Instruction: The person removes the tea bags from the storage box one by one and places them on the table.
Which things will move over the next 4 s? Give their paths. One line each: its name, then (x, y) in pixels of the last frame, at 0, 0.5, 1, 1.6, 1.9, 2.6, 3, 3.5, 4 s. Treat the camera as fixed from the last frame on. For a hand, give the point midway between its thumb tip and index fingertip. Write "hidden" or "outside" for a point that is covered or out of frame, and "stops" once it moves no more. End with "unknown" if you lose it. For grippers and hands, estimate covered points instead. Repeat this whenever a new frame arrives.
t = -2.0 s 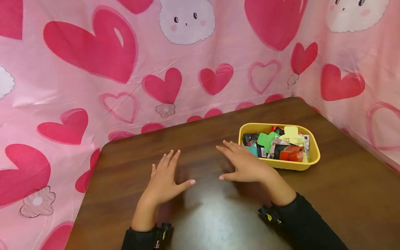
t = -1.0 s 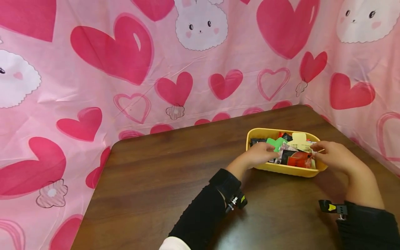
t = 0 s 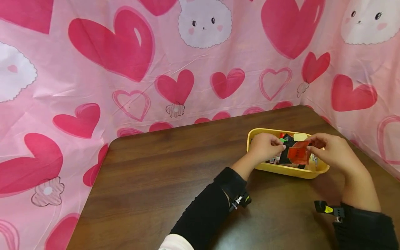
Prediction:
orange and black tea bag: (295, 152) (259, 183) (251, 205) (253, 207) (254, 209) (255, 216) stops
pink floral and black tea bag: (293, 153) (293, 153) (293, 153) (293, 153) (293, 153) (291, 161) (293, 160) (279, 149) (241, 198)
left hand: (283, 150) (242, 178) (234, 197) (234, 200) (239, 194) (278, 152) (281, 150) (261, 145) (224, 190)
right hand: (306, 147) (264, 171) (256, 198) (257, 200) (260, 193) unknown

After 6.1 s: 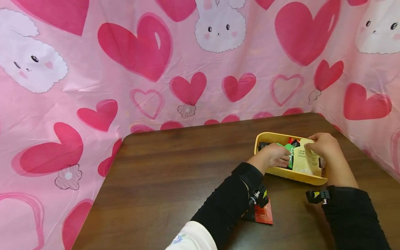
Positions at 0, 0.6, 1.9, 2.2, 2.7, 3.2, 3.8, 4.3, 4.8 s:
yellow LeTea pouch: (306, 158) (287, 143) (246, 200) (247, 199) (251, 200) stops
black tea bag with barcode: hidden (307, 166) (307, 166) (307, 166) (307, 166) (303, 164) (296, 154) (273, 181) (261, 200)
left hand: (291, 154) (276, 152) (225, 193) (225, 192) (252, 154) (288, 161) (287, 151) (261, 177) (248, 199)

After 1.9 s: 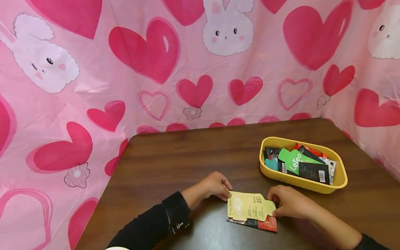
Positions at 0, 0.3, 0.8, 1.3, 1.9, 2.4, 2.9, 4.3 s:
black tea bag with barcode: (314, 173) (314, 173) (314, 173) (309, 171) (302, 161) (278, 189) (265, 207) (270, 211)
green LeTea pouch: (294, 160) (294, 160) (294, 160) (294, 160) (294, 160) (294, 160) (294, 160) (302, 169)
left hand: (229, 197) (228, 196) (257, 158) (294, 167) (294, 157) (266, 183) (252, 204) (281, 155)
right hand: (270, 211) (270, 212) (306, 162) (320, 172) (312, 155) (282, 177) (268, 205) (321, 170)

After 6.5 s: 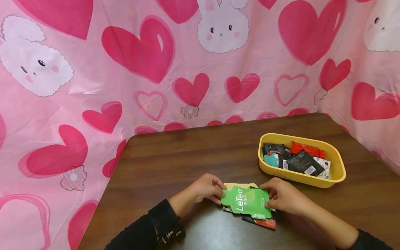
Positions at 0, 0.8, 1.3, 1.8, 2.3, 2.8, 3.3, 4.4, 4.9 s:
black tea bag with barcode: (305, 164) (305, 164) (305, 164) (298, 162) (293, 150) (257, 166) (238, 183) (245, 175) (245, 175)
red tea packet: (308, 149) (308, 149) (308, 149) (308, 149) (308, 149) (308, 149) (308, 149) (308, 149) (298, 153)
left hand: (223, 196) (247, 145) (289, 153) (288, 160) (275, 146) (244, 162) (228, 179) (267, 145) (279, 149)

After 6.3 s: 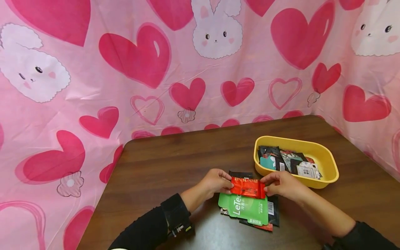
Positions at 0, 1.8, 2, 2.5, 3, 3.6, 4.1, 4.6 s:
red tea packet: (248, 187) (259, 178) stops
white floral and black tea bag: (305, 169) (301, 168) (297, 165) (272, 163) (249, 192) (248, 192) (253, 197) (253, 197)
teal floral and black tea bag: (291, 156) (291, 156) (291, 156) (291, 156) (291, 156) (291, 156) (291, 156) (297, 163)
left hand: (231, 186) (290, 157) (285, 157) (256, 157) (233, 185) (231, 184) (257, 156) (283, 154)

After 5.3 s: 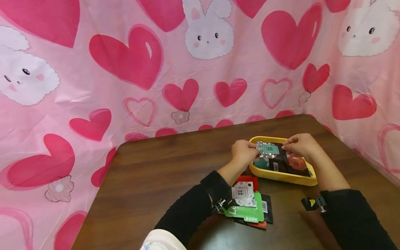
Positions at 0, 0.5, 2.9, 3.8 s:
teal floral and black tea bag: (270, 151) (249, 189) (251, 195) (251, 195)
coral and black tea bag: (296, 163) (296, 163) (279, 149) (244, 188)
left hand: (258, 151) (235, 188) (268, 152) (231, 186)
right hand: (281, 149) (261, 185) unknown

